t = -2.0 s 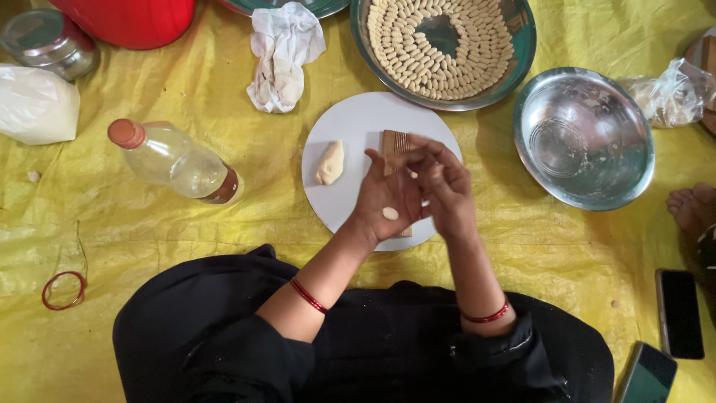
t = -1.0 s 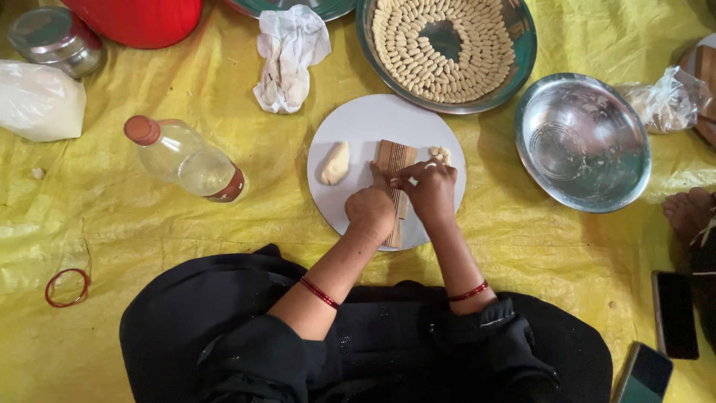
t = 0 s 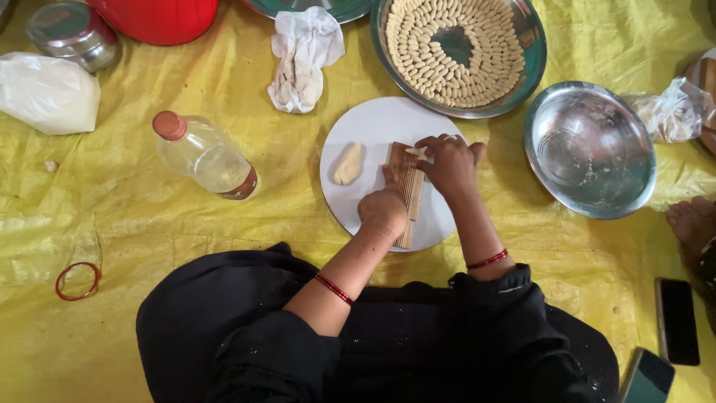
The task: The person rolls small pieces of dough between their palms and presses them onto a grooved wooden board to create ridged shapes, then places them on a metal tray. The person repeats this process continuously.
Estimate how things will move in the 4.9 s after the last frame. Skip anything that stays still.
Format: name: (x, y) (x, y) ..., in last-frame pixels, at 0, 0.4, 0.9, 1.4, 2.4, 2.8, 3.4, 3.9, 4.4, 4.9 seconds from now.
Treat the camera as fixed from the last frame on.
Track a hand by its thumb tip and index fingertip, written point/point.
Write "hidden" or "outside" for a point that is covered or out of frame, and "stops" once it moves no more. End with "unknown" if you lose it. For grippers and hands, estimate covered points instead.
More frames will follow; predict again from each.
small dough piece: (415, 151) (429, 141) stops
small dough piece: hidden hidden (465, 180) (429, 190) hidden hidden (435, 167) (415, 182) (415, 173) (414, 165)
left hand: (395, 210)/(379, 165) (394, 206)/(380, 165) (390, 203)/(381, 171) (408, 154)/(438, 151) (417, 172)/(484, 173) (406, 152)/(461, 165) (428, 149)/(427, 144) (393, 195)/(384, 165) (395, 199)/(382, 164) (397, 210)/(383, 165)
right hand: (416, 165)/(421, 152) (436, 129)/(438, 128) (454, 187)/(471, 177) (415, 195)/(420, 165) (381, 246)/(372, 164) (440, 210)/(397, 142) (424, 176)/(432, 164) (411, 186)/(416, 180) (408, 180)/(420, 157) (413, 165)/(426, 146)

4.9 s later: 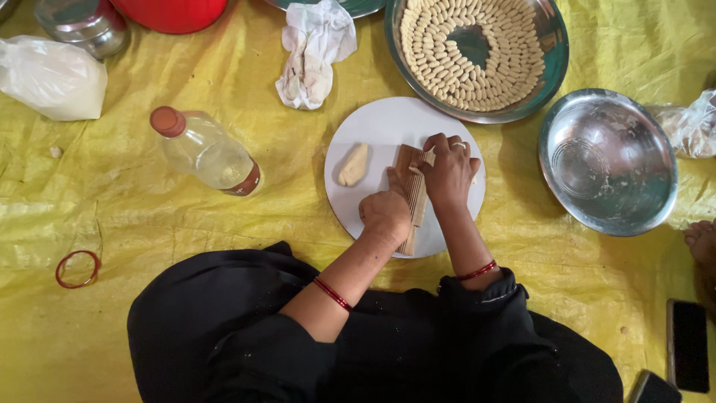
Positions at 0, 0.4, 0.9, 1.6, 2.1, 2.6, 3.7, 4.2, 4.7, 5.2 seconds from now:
small dough piece: (414, 169) (415, 161) (455, 138) stops
left hand: (396, 212)/(384, 165) (393, 206)/(381, 163) (497, 265)/(489, 213) outside outside outside (410, 373)/(380, 335) (426, 384)/(396, 351) (425, 338)/(403, 324) (444, 167)/(453, 187)
right hand: (415, 166)/(430, 148) (414, 166)/(436, 147) (547, 109)/(562, 101) outside outside outside outside (596, 376)/(628, 369) (505, 196)/(514, 186) (471, 198)/(486, 186)

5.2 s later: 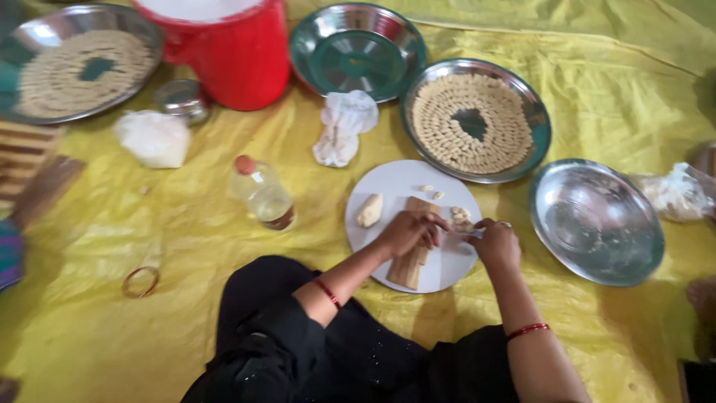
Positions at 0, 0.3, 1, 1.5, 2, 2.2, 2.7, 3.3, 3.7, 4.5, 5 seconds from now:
small dough piece: hidden (472, 223) hidden hidden hidden hidden (394, 243) (423, 219) (424, 222) (427, 197) (444, 189)
left hand: (433, 216)/(444, 232) (395, 190)/(430, 209) (406, 203)/(446, 196) (412, 212)/(440, 195) (402, 211)/(447, 211) (402, 214)/(428, 230) (372, 187)/(435, 190) (416, 250)/(402, 215) (408, 241)/(407, 210) (407, 244)/(406, 202) (412, 238)/(412, 227)
right hand: (466, 240)/(478, 228) (471, 229)/(482, 222) (374, 252)/(372, 195) (368, 252)/(378, 185) (362, 252)/(374, 187) (361, 271)/(360, 202) (402, 230)/(396, 213) (425, 220)/(428, 211) (423, 224)/(426, 216) (431, 189)/(439, 175) (444, 192)/(454, 186)

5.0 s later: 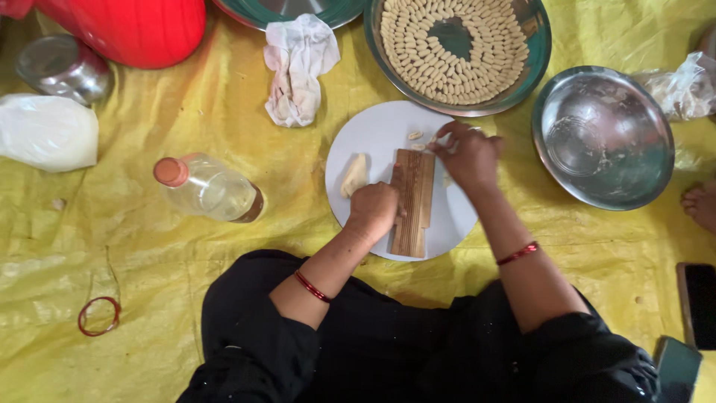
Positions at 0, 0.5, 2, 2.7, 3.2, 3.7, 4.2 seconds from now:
small dough piece: (431, 146) (414, 146) stops
small dough piece: hidden hidden hidden hidden (379, 200) (422, 170) (413, 174)
left hand: (397, 199)/(395, 187) (413, 190)/(411, 184) (352, 156)/(398, 128) (375, 161)/(406, 190) (335, 144)/(411, 131) (406, 189)/(392, 165) (403, 212)/(390, 159)
right hand: (430, 147)/(440, 140) (462, 186)/(464, 167) (311, 245)/(306, 167) (330, 249)/(320, 171) (384, 199)/(384, 186) (418, 170)/(422, 160) (413, 177)/(413, 169)

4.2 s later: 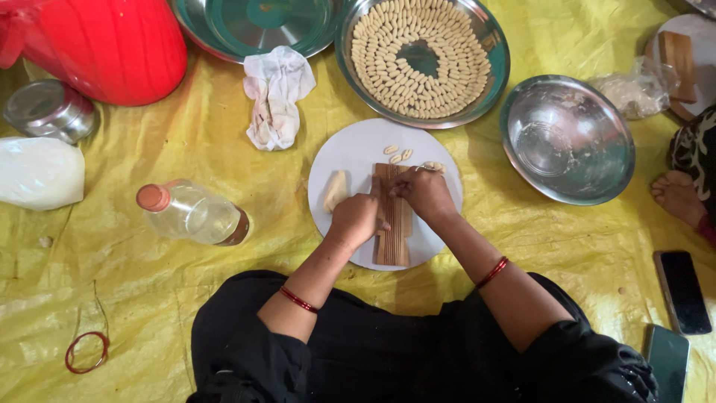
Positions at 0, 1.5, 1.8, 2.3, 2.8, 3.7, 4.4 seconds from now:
small dough piece: (395, 189) (393, 177) (396, 177) (394, 163) (394, 163) hidden hidden
left hand: (389, 226)/(372, 177) (384, 215)/(374, 181) (384, 221)/(374, 183) (383, 216)/(374, 182) (384, 176)/(390, 172) (350, 195)/(388, 152) (349, 175)/(406, 152)
right hand: (396, 192)/(395, 184) (392, 165)/(403, 148) (402, 179)/(409, 154) (451, 185)/(446, 169) (444, 175)/(444, 167) (336, 248)/(325, 179) (321, 288)/(295, 211)

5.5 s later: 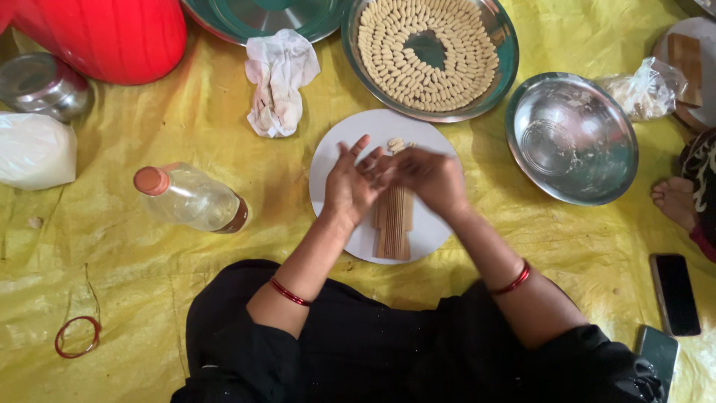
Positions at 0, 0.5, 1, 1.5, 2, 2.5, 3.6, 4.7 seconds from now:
small dough piece: hidden (396, 189) (399, 172) (410, 150) hidden hidden hidden hidden
left hand: (340, 140)/(374, 135) (386, 228)/(375, 223) (380, 224)/(378, 212) (386, 226)/(380, 226) (376, 225)/(379, 225) (378, 220)/(378, 203) (378, 220)/(374, 184) (377, 217)/(377, 203)
right hand: (388, 174)/(391, 165) (395, 192)/(400, 181) (398, 166)/(408, 144) (416, 152)/(418, 149) (405, 160)/(390, 145) (393, 138)/(386, 129) (381, 162)/(382, 130) (438, 150)/(432, 140)

